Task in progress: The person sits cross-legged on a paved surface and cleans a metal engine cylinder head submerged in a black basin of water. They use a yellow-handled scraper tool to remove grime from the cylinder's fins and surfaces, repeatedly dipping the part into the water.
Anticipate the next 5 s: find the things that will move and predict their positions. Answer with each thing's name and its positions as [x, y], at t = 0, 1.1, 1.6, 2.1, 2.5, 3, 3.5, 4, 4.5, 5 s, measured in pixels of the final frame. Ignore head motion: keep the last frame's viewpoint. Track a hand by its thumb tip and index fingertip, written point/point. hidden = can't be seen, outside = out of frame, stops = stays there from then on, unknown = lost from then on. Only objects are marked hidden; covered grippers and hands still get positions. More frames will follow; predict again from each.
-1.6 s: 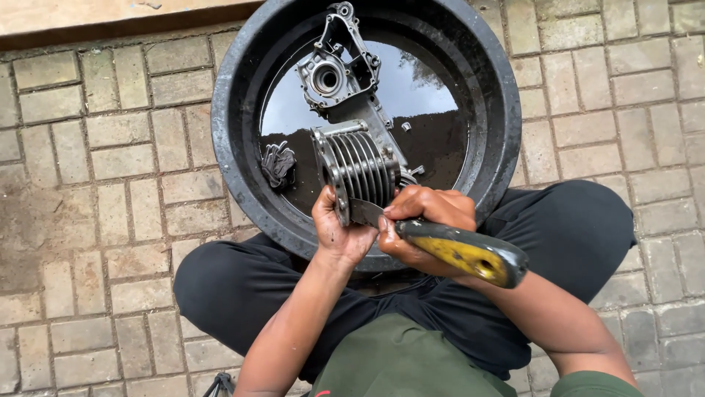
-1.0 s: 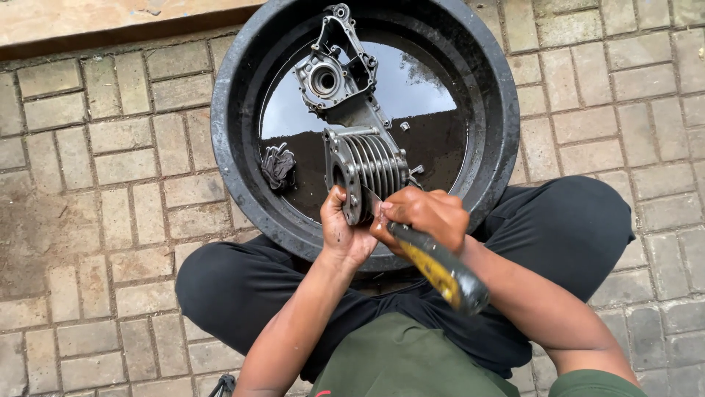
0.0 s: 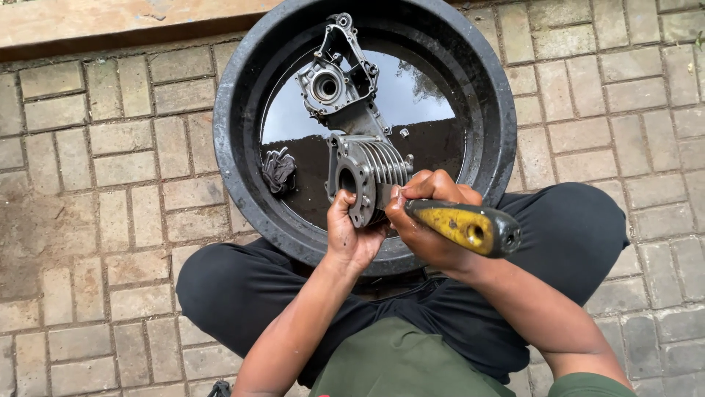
yellow-handled scraper: [438, 216] [429, 249] [455, 203] [460, 184] [464, 177] [455, 165] [448, 161] [473, 166] [455, 201] [440, 205]
left hand: [361, 194]/[371, 188] [362, 198]/[368, 194] [362, 196]/[372, 193] [365, 192]/[377, 190] [365, 192]/[380, 191] [371, 189]/[389, 192] [368, 186]/[385, 191] [364, 189]/[381, 192] [358, 189]/[380, 191] [355, 188]/[374, 190]
right hand: [399, 185]/[413, 199] [386, 208]/[400, 224] [405, 179]/[428, 194] [405, 177]/[422, 188] [408, 174]/[426, 182] [405, 169]/[422, 174] [393, 173]/[414, 175] [414, 169]/[436, 172] [398, 182]/[430, 177] [386, 184]/[418, 185]

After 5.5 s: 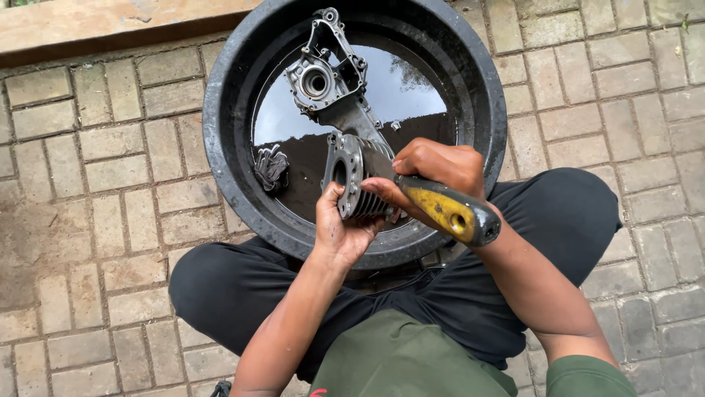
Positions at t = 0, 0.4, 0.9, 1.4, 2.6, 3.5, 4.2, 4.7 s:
finned metal engine cylinder: [358, 175] [354, 174] [344, 171] [343, 170] [335, 161] [322, 159] [281, 148] [280, 152]
yellow-handled scraper: [423, 194] [413, 198] [420, 192] [372, 254] [355, 263] [381, 215] [398, 173] [389, 186]
left hand: [348, 182]/[364, 187] [337, 183]/[351, 187] [329, 185]/[352, 181] [326, 183]/[377, 167] [342, 170]/[358, 166] [313, 174]/[342, 154] [273, 163]/[304, 139] [274, 171]/[309, 146]
right hand: [371, 173]/[403, 175] [360, 178]/[391, 178] [379, 181]/[399, 173] [349, 231]/[353, 234] [330, 221]/[332, 217] [371, 227]/[380, 213] [416, 190]/[428, 172] [403, 205]/[392, 191]

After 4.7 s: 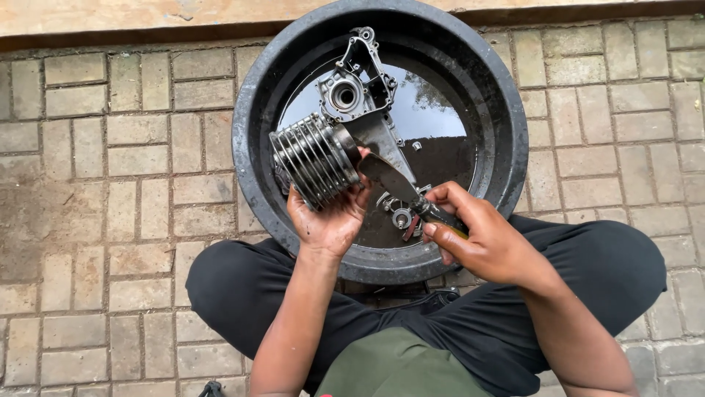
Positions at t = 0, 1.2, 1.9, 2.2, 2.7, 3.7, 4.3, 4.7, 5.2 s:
finned metal engine cylinder: [314, 160] [328, 162] [333, 165] [339, 166] [336, 164] stops
yellow-handled scraper: [420, 205] [378, 225] [371, 222] [375, 220] [376, 221] [375, 218] [381, 217] [380, 221] [376, 214]
left hand: [307, 178]/[343, 158] [319, 174]/[359, 149] [321, 177]/[369, 155] [331, 179]/[366, 163] [323, 177]/[367, 156] stops
right hand: [432, 226]/[422, 211] [381, 255]/[383, 206] [372, 246]/[371, 200] [377, 240]/[371, 191] [376, 246]/[380, 198] [376, 243]/[379, 196] [381, 243]/[383, 197] [383, 248]/[382, 202] [378, 239]/[383, 194]

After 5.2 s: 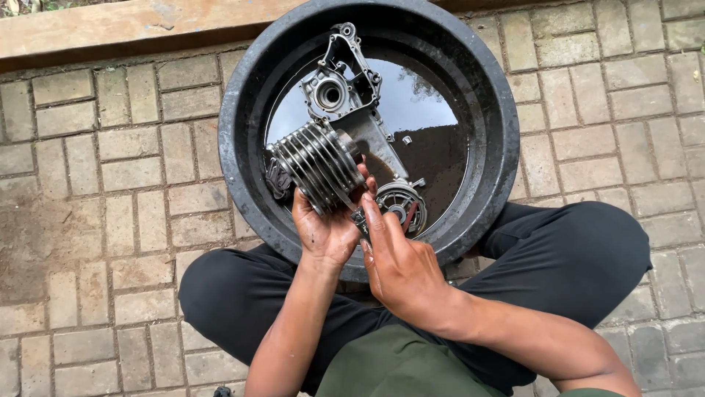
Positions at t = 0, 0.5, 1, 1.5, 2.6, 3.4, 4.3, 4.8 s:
finned metal engine cylinder: [316, 167] [311, 167] [315, 165] [313, 166] [314, 165] [310, 166] [320, 170] [267, 165]
yellow-handled scraper: [360, 219] [363, 222] [361, 217] [365, 218] [365, 219] [363, 220] [372, 209] [378, 209]
left hand: [305, 181]/[347, 159] [298, 185]/[340, 159] [301, 185]/[344, 161] [302, 184]/[339, 159] [308, 182]/[336, 165] [302, 183]/[336, 159] [315, 188]/[347, 168] [263, 182]/[292, 160]
right hand: [364, 244]/[366, 198] [365, 251]/[363, 202] [366, 245]/[367, 197] [368, 246]/[369, 195] [366, 240]/[359, 195] [364, 247]/[363, 200] [376, 235]/[365, 203] [383, 217]/[386, 214]

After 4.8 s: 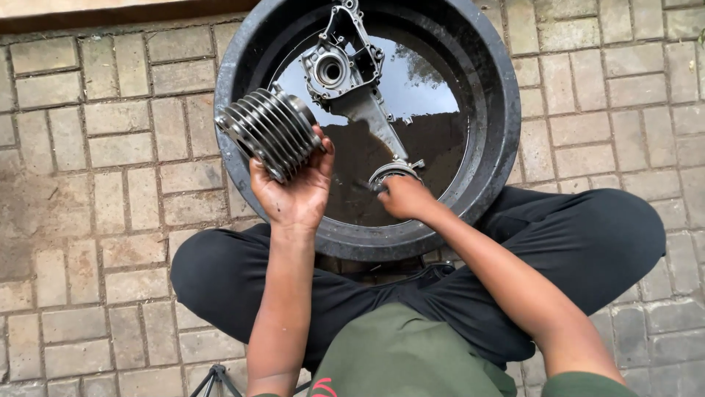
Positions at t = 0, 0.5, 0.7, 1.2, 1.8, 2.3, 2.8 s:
finned metal engine cylinder: [269, 132] [288, 143] [288, 142] [289, 142] [291, 142] [295, 141] [314, 126]
yellow-handled scraper: [377, 187] [367, 207] [367, 207] [366, 202] [365, 218] [361, 203] [407, 133]
left hand: [265, 150]/[294, 129] [282, 159]/[314, 140] [282, 160]/[317, 139] [282, 158]/[318, 138] [285, 158]/[319, 140] [289, 155]/[323, 138] [306, 143]/[346, 124]
right hand: [382, 195]/[385, 193] [370, 209]/[377, 211] [371, 207]/[378, 210] [365, 200]/[369, 204] [371, 218]/[373, 225] [369, 208]/[373, 212] [435, 165]/[432, 133]

